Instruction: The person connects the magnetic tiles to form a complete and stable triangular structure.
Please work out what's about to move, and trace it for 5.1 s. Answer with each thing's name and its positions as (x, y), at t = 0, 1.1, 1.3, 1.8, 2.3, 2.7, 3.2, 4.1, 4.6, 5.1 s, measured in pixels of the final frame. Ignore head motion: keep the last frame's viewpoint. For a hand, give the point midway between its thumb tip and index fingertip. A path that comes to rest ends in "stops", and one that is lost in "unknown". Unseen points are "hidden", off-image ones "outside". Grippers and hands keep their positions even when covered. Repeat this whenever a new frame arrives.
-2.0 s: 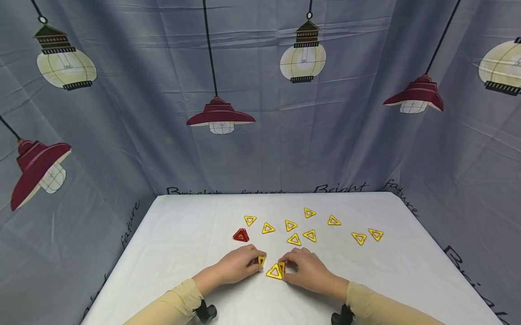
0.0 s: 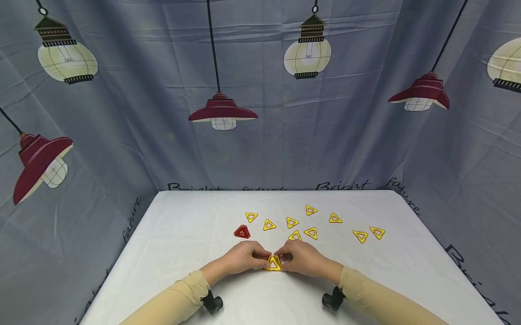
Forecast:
yellow-and-red triangular magnetic tile: (252, 217) (252, 217) (252, 217) (252, 217) (252, 217) (252, 217) (252, 217) (252, 217) (251, 216) (229, 215)
left hand: (276, 262) (278, 263) (277, 263) (272, 265) (273, 261) (275, 259) (277, 257) (243, 217) (245, 220) (228, 223)

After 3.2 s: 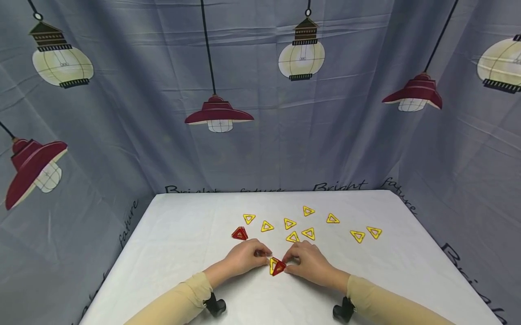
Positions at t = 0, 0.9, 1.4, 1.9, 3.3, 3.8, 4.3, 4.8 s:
yellow-and-red triangular magnetic tile: (248, 218) (248, 218) (249, 218) (226, 217) (256, 258) (255, 260) stops
left hand: (274, 258) (240, 219) (242, 221) (226, 225) (258, 271) (261, 268) (263, 266) (266, 265)

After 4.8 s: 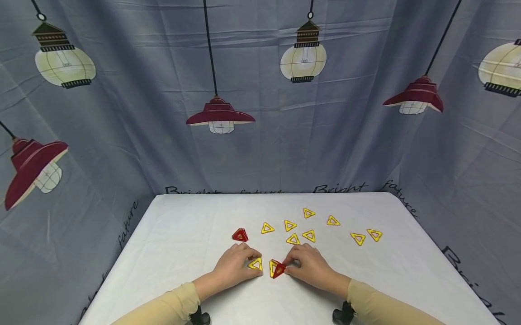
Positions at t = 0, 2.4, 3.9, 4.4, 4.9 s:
yellow-and-red triangular magnetic tile: (256, 265) (257, 262) (265, 264) (273, 267) (273, 267)
left hand: (266, 267) (263, 267) (272, 269) (279, 270) (280, 269)

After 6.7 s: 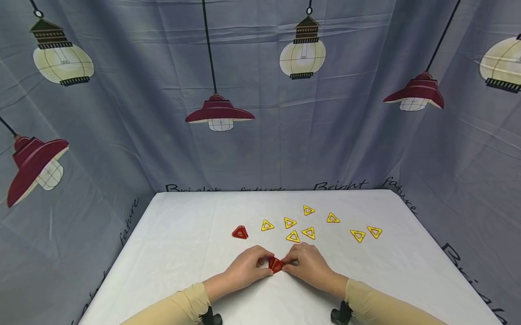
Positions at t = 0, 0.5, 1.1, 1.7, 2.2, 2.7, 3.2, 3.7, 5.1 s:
joined pair of yellow-and-red triangular tiles: (278, 265) (275, 261) (270, 248) (271, 235) (271, 229) (271, 233) stops
yellow-and-red triangular magnetic tile: (277, 261) (274, 257) (270, 244) (271, 232) (271, 226) (271, 231) stops
yellow-and-red triangular magnetic tile: (272, 264) (270, 259) (266, 246) (268, 234) (268, 228) (268, 232) stops
left hand: (279, 266) (275, 260) (269, 248) (273, 237) (274, 232) (272, 235) (270, 235) (273, 245) (310, 253)
right hand: (286, 267) (284, 263) (282, 251) (282, 239) (282, 233) (283, 238) (293, 231) (309, 224) (316, 234)

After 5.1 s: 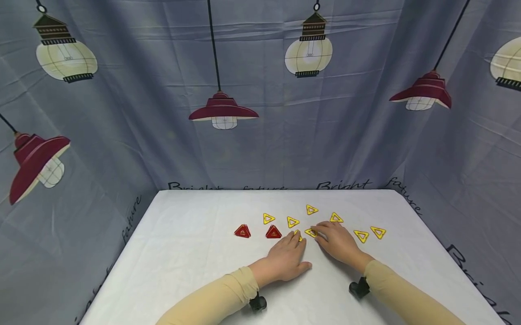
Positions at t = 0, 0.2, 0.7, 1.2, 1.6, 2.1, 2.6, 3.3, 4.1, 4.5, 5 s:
yellow-and-red triangular magnetic tile: (297, 237) (297, 237) (296, 238) (294, 244) (283, 254) (254, 263) (247, 263) (255, 264) stops
yellow triangular magnetic tile: (312, 232) (311, 232) (312, 232) (311, 232) (311, 233) (312, 235) (310, 246) (293, 267) stops
left hand: (313, 253) (313, 252) (311, 254) (308, 262) (295, 275) (267, 285) (259, 284) (267, 283) (263, 266) stops
right hand: (319, 234) (319, 233) (318, 234) (318, 234) (317, 237) (317, 238) (313, 249) (293, 272) (297, 269) stops

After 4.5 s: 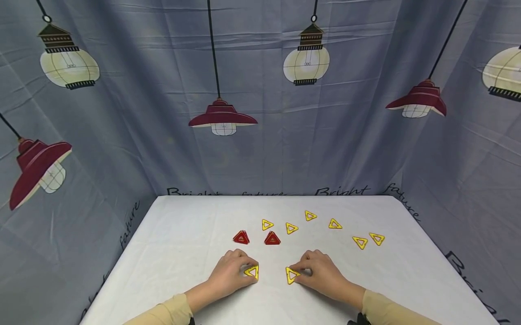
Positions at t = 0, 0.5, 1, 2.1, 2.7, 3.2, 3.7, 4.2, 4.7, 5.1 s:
yellow-and-red triangular magnetic tile: (252, 273) (253, 272) (255, 271) (265, 272) (267, 271) stops
yellow triangular magnetic tile: (291, 275) (292, 275) (292, 275) (287, 274) (279, 274) (277, 274) stops
left hand: (262, 275) (263, 275) (265, 274) (275, 278) stops
right hand: (296, 277) (296, 277) (295, 277) (292, 276) (284, 277) stops

